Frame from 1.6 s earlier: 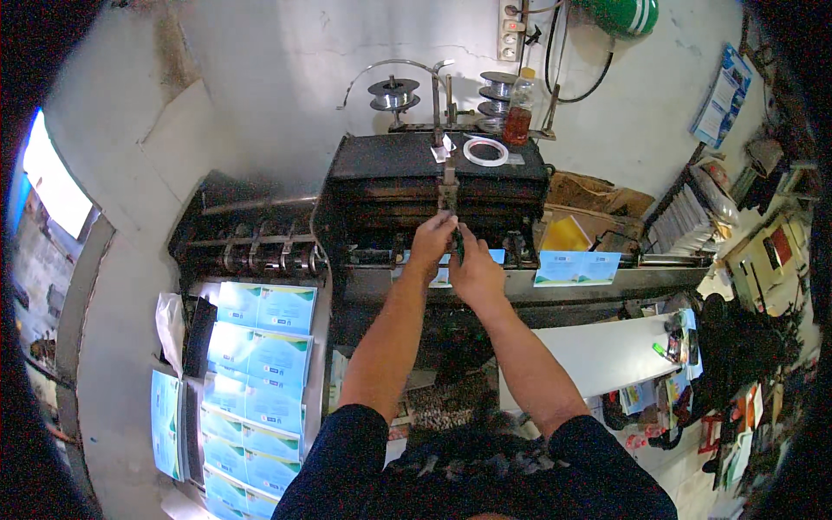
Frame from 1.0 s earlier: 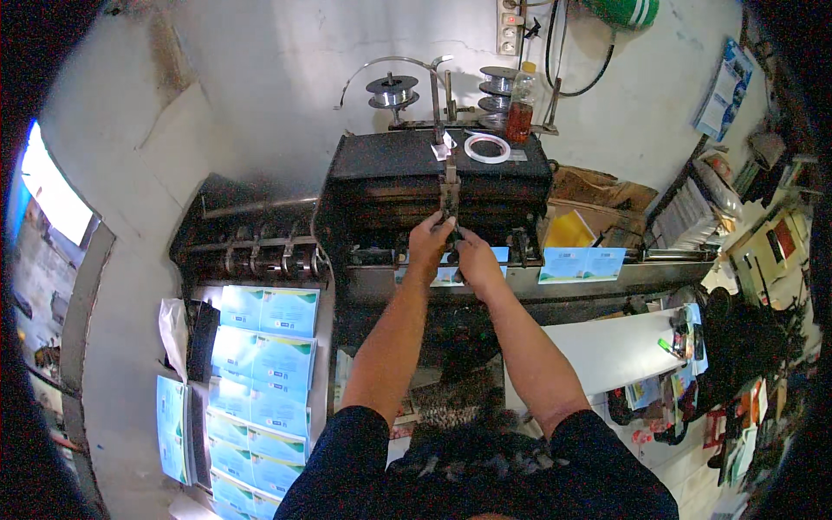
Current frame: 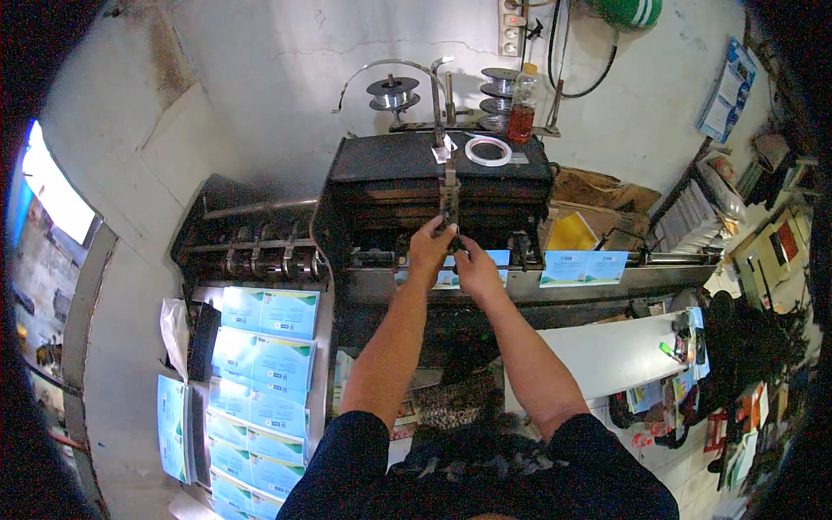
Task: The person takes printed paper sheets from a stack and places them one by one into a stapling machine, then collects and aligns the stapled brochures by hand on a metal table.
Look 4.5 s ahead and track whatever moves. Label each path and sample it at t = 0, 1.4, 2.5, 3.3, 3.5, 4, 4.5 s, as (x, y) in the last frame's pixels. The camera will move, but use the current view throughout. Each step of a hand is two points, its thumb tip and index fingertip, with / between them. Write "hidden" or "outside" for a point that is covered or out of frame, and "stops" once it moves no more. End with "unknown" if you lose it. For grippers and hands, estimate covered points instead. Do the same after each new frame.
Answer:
green-handled pliers: (459, 244) (460, 228) (464, 248) (458, 250) (453, 252) (494, 197) (529, 148)
left hand: (456, 227)/(443, 218) (455, 207)/(445, 201) (460, 223)/(449, 213) (457, 216)/(470, 220) (454, 222)/(468, 230) (452, 223)/(460, 233) (430, 363)/(428, 356)
right hand: (458, 251)/(461, 239) (460, 233)/(464, 220) (462, 260)/(469, 229) (455, 235)/(449, 243) (457, 234)/(446, 251) (453, 238)/(439, 252) (533, 157)/(538, 147)

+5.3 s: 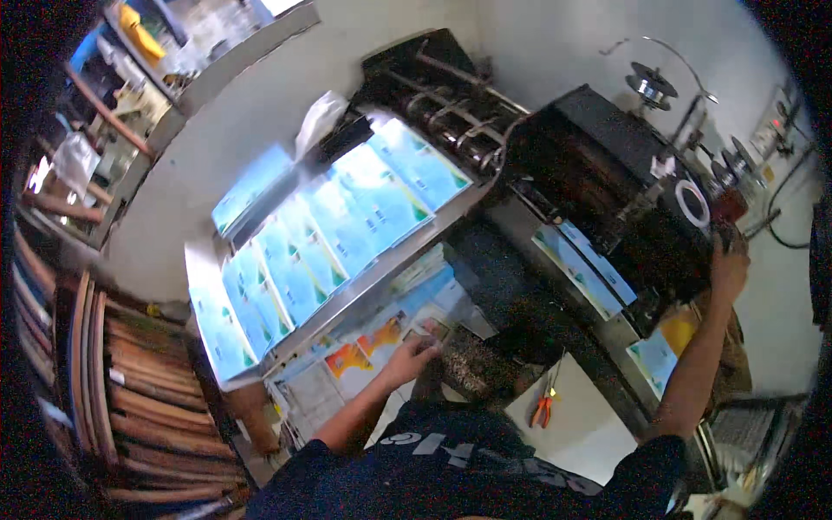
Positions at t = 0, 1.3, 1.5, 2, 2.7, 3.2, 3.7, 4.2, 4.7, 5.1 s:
green-handled pliers: (724, 237) hidden hidden hidden hidden (721, 259) stops
bundle of blue brochures: (224, 335) (181, 326) (173, 327) (213, 327) (242, 324) stops
blue brochure with colorful cover: (254, 305) (254, 305) (255, 298) (245, 278) (335, 369) (377, 393) (407, 388) (394, 395) (393, 398) (388, 391)
left hand: (435, 350)/(433, 343) (225, 340)/(216, 337) (210, 344)/(206, 340) (240, 332)/(223, 327) (300, 392)/(303, 382) (331, 392)/(334, 380) (364, 386)/(364, 374) (364, 389)/(368, 379) (354, 370)/(360, 364) (362, 371)/(366, 364)
right hand: (719, 236)/(737, 232) (267, 344)/(251, 320) (276, 348)/(265, 317) (276, 286)/(276, 279) (395, 351)/(381, 329) (388, 404)/(386, 391) (420, 400)/(428, 383) (424, 402)/(421, 389) (417, 406)/(412, 388) (412, 411)/(416, 398)

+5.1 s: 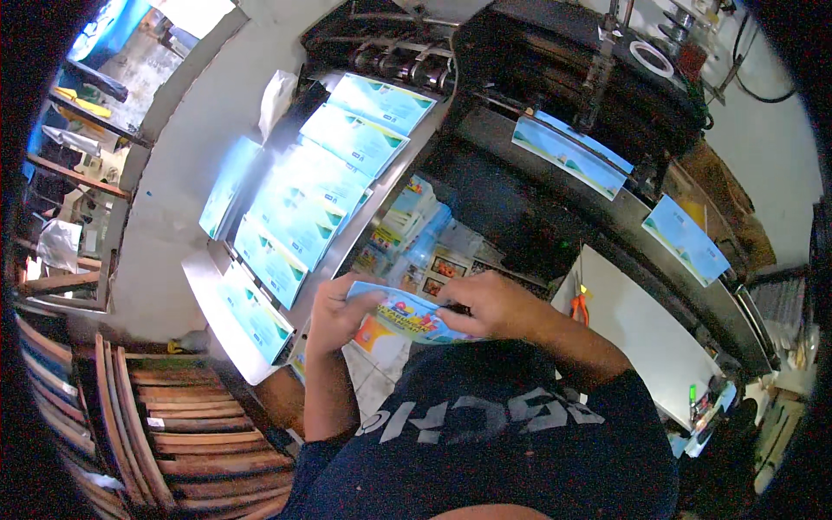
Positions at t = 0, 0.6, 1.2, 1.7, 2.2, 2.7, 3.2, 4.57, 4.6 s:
bundle of blue brochures: (257, 312) (257, 312) (257, 312) (257, 312) (257, 312) (257, 312) (260, 306) (289, 281) (291, 279)
blue brochure with colorful cover: (413, 313) (414, 308) (425, 262) (444, 253) (452, 258) (383, 305) (282, 237) hidden hidden
left hand: (380, 296)/(381, 288) (367, 292)/(369, 283) (340, 263)/(341, 254) (330, 273)/(327, 260) (365, 270)/(365, 258) (332, 302)/(334, 292) (273, 311)/(236, 306) (286, 293)/(268, 295) (285, 293)/(272, 294)
right hand: (443, 320)/(443, 306) (455, 281)/(453, 279) (501, 259)/(519, 194) (526, 277)/(537, 234) (543, 248)/(576, 211) (471, 304)/(450, 289) (323, 250)/(319, 236) (302, 215)/(300, 203) (297, 212)/(297, 203)

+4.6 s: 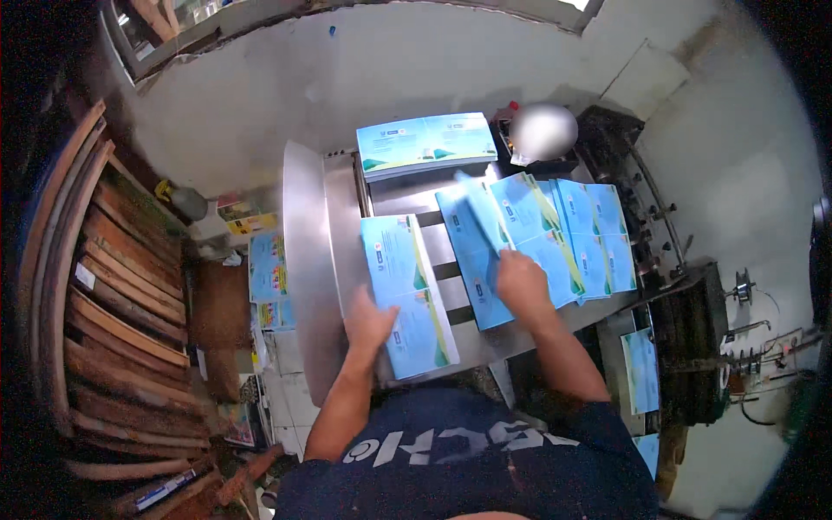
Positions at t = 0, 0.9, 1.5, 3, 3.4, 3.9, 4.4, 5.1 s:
bundle of blue brochures: (407, 296) (412, 285) (402, 268) (436, 281) (446, 283) (459, 283) (469, 280) (479, 276)
blue brochure with colorful cover: hidden hidden hidden hidden hidden hidden (585, 243) (524, 263)
left hand: (395, 307)/(368, 287) (405, 291)/(396, 280) (400, 279)/(393, 274) (428, 277)/(420, 272) (438, 277)/(430, 272) (454, 280)/(441, 270) (462, 277)/(450, 265) (462, 273)/(450, 261)
right hand: (503, 271)/(502, 257) (476, 294)/(487, 260) (474, 286)/(503, 252) (452, 308)/(458, 295) (526, 259)/(530, 261) (546, 255)/(552, 256) (555, 251)/(583, 234) (526, 287)/(523, 270)

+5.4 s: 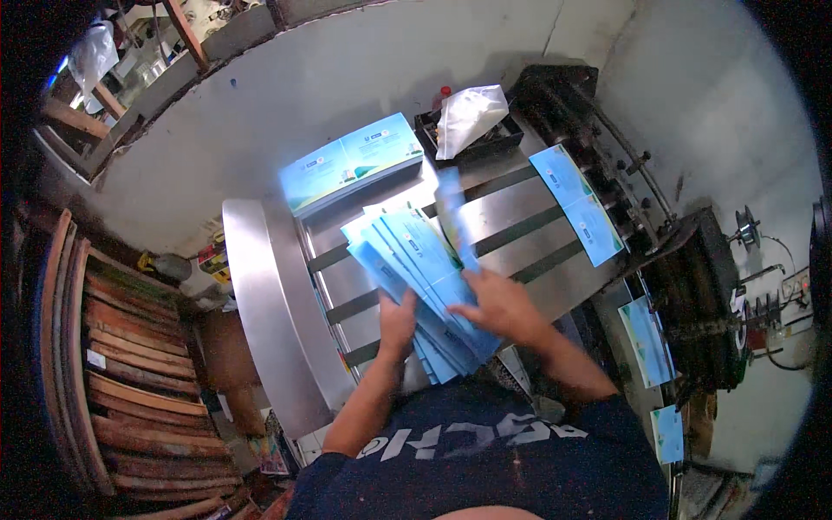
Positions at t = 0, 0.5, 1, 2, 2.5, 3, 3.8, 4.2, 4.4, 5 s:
bundle of blue brochures: (419, 289) (432, 287) (420, 285) (432, 353) (425, 363) (430, 373) (412, 317) stops
blue brochure with colorful cover: (462, 253) (505, 193) (423, 279) hidden hidden hidden hidden hidden hidden hidden
left hand: (411, 281)/(398, 273) (425, 288)/(401, 276) (419, 292)/(391, 279) (408, 374)/(413, 319) (271, 359)/(304, 337) (332, 375)/(350, 379) (389, 369)/(369, 334) (398, 373)/(367, 335) stops
right hand: (463, 299)/(471, 277) (514, 262)/(512, 246) (526, 235)/(542, 208) (526, 265)/(494, 267) (534, 299)/(484, 302) (511, 303)/(488, 309) (451, 327)/(453, 283) (436, 355)/(423, 325) (442, 359)/(430, 331) (446, 356)/(434, 340)

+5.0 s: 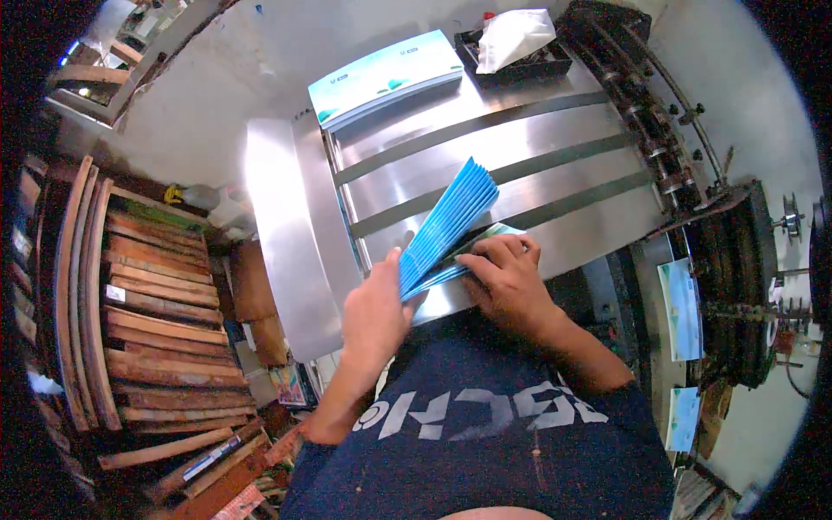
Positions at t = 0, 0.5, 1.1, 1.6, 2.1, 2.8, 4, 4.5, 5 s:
right hand: (473, 281)/(462, 261) (468, 292)/(457, 269) (455, 264)/(462, 243) (462, 266)/(465, 251) (463, 271)/(457, 260) (459, 262)/(462, 248) (451, 250)/(453, 241) (446, 257)/(443, 244) (460, 260)/(460, 240)

